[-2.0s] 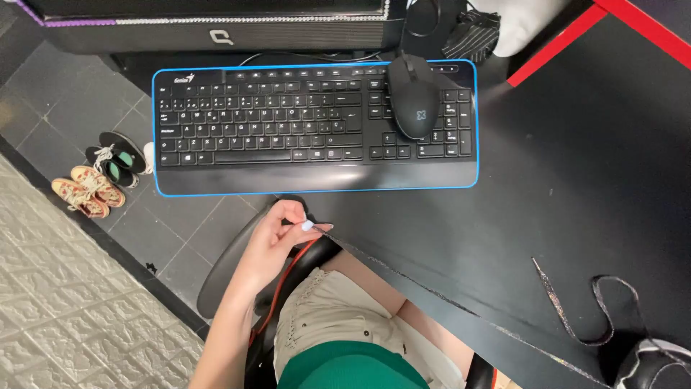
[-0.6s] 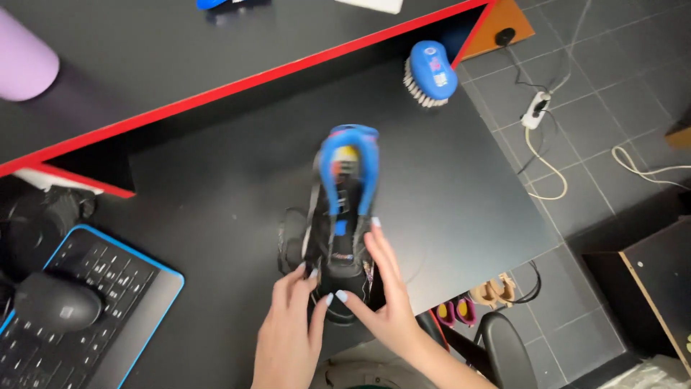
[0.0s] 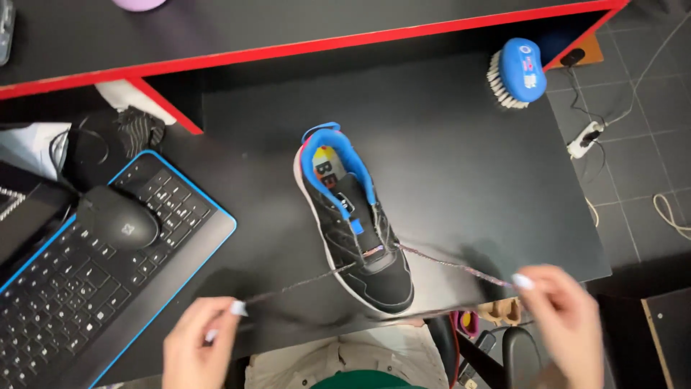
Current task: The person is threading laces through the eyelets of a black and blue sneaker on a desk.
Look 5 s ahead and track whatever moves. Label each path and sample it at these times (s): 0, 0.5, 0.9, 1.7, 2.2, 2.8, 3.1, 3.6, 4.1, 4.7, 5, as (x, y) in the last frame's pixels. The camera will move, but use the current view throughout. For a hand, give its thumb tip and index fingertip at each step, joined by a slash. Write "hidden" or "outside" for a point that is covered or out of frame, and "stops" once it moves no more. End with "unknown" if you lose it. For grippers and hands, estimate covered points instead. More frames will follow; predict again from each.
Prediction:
black and blue sneaker: (354, 221) (351, 212) (341, 230) (310, 212) (322, 222) (344, 242) (336, 243) (359, 237) (358, 231) stops
dark speckled shoelace: (389, 254) (405, 253) (398, 283) (445, 322) (472, 336) (381, 291) (370, 288) (384, 277) (371, 297) (374, 290) (370, 289)
left hand: (237, 309)/(241, 310) (397, 281)/(371, 234) (360, 298)/(343, 273) (342, 311)/(349, 313) unknown
right hand: (519, 284)/(517, 288) (500, 328)/(500, 320) (549, 333)/(544, 331) (512, 352)/(505, 354) (614, 381)/outside (448, 293)/(441, 285) (405, 278)/(396, 266) (422, 274)/(416, 253) (388, 301)/(383, 304) (390, 287)/(388, 285) (383, 288)/(384, 289)

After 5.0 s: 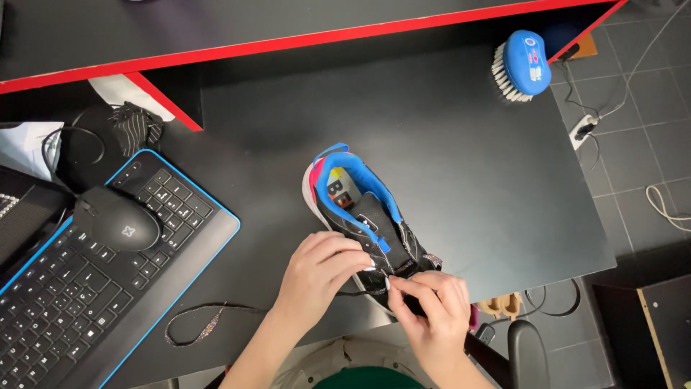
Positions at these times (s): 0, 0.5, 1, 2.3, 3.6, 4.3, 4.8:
black and blue sneaker: (364, 225) (366, 224) (364, 222) (370, 231) (377, 233) (378, 234) (371, 230)
dark speckled shoelace: (380, 283) (381, 281) (373, 275) (356, 281) (350, 266) (382, 276) (378, 278)
left hand: (361, 260)/(367, 263) (361, 259)/(366, 262) (362, 261)/(370, 257) (286, 244)/(307, 230) (313, 250)/(317, 252) (359, 268)/(366, 261) (349, 270)/(366, 262)
right hand: (393, 282)/(395, 283) (394, 278)/(391, 275) (381, 271)/(382, 272) (416, 283)/(422, 270) (415, 295)/(438, 254) (415, 289)/(406, 277) (406, 277)/(395, 278)

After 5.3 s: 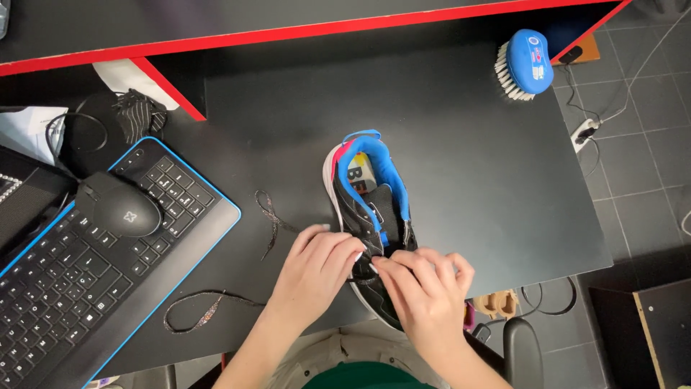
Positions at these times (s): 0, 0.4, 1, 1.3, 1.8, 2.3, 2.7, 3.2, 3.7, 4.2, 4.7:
black and blue sneaker: (369, 219) (369, 220) (370, 223) (372, 228) (376, 239) (374, 225) (375, 243) (385, 231) (391, 216) stops
dark speckled shoelace: (365, 264) (368, 264) (369, 264) (371, 264) (362, 269) (321, 285) (298, 288) (289, 284) (344, 267) (356, 274) (360, 259)
left hand: (353, 249)/(358, 245) (344, 259)/(361, 249) (347, 246)/(354, 251) (342, 240)/(348, 252) (326, 250)/(328, 240) (331, 304)/(332, 304) (202, 300)/(209, 301) (78, 305)/(99, 304) (324, 321)/(349, 307) (326, 295)/(332, 291) (390, 311)/(394, 300)
right hand: (381, 261)/(382, 261) (386, 262)/(380, 256) (396, 267)/(388, 261) (423, 264)/(412, 244) (391, 282)/(400, 254) (351, 304)/(355, 285) (386, 281)/(378, 281) (387, 265)/(389, 257) (334, 332)/(335, 324) (407, 298)/(396, 295) (404, 303)/(402, 296)

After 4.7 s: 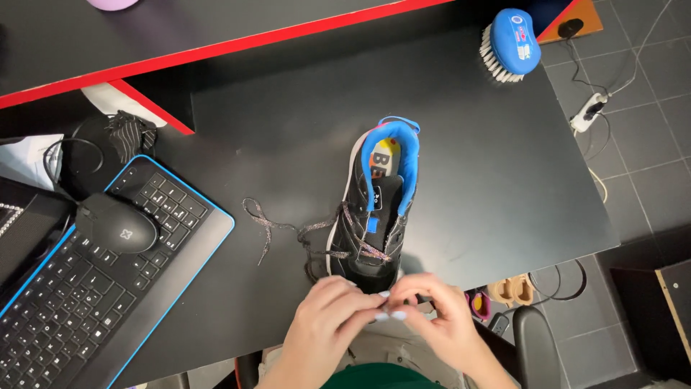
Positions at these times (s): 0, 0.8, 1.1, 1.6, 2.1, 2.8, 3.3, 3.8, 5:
dark speckled shoelace: (348, 259) (335, 238) (332, 238) (332, 237) (333, 237) (334, 237) (335, 238) (338, 236) (348, 226)
left hand: (380, 309)/(383, 299) (343, 276)/(351, 274) (337, 273)/(343, 273) (343, 267)/(349, 268) (340, 264)/(348, 266) (343, 264)/(349, 266) (346, 264)/(350, 268) (354, 265)/(360, 270) (370, 269)/(352, 247)
right hand: (395, 300)/(393, 293) (394, 249)/(381, 241) (390, 260)/(370, 251) (383, 262)/(371, 257) (384, 261)/(372, 258) (384, 263)/(373, 260) (379, 262)/(377, 255) (378, 261)/(381, 253) (412, 256)/(405, 252)

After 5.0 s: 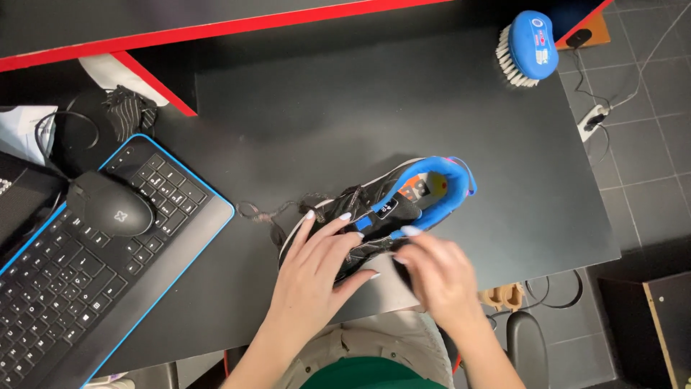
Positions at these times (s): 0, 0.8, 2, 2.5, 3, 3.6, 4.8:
black and blue sneaker: (380, 214) (383, 217) (393, 210) (382, 215) (375, 202) (376, 202) (370, 217)
dark speckled shoelace: (351, 221) (370, 268) (372, 243) (367, 250) (363, 238) (413, 224) (397, 229)
left hand: (373, 266)/(356, 243) (375, 273)/(361, 248) (340, 263)/(331, 243) (339, 310)/(325, 269) (344, 304)/(320, 277) (374, 308)/(356, 251) (358, 301)/(338, 254)
right hand: (415, 256)/(408, 252) (393, 261)/(389, 258) (406, 270)/(409, 260) (386, 308)/(400, 274) (374, 299)/(379, 300) (552, 219)/(529, 241) (542, 196)/(541, 192)

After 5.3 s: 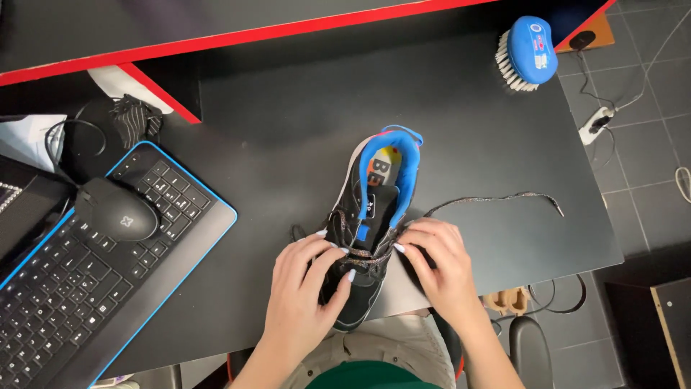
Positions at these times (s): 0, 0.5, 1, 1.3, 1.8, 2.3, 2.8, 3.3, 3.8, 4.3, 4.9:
dark speckled shoelace: (376, 253) (375, 254) (378, 252) (369, 251) (364, 251) (366, 254) (367, 257) (368, 259) (367, 257) (376, 252) (434, 244)
left hand: (345, 272)/(341, 253) (362, 266)/(354, 256) (360, 262)/(365, 261) (333, 237)/(337, 224) (301, 226)/(313, 229) (301, 226)/(309, 225) (340, 257)/(347, 256) (354, 261)/(351, 258) (336, 231)/(335, 233) (321, 234)/(328, 235) (405, 273)/(427, 254)
right hand: (404, 247)/(401, 239) (406, 250)/(400, 247) (403, 247)/(395, 247) (411, 237)/(405, 245) (412, 236)/(405, 241) (408, 247)/(405, 232) (390, 258)/(377, 256) (393, 252)/(383, 249) (408, 232)/(405, 235) (426, 224)/(420, 226) (423, 274)/(419, 272)

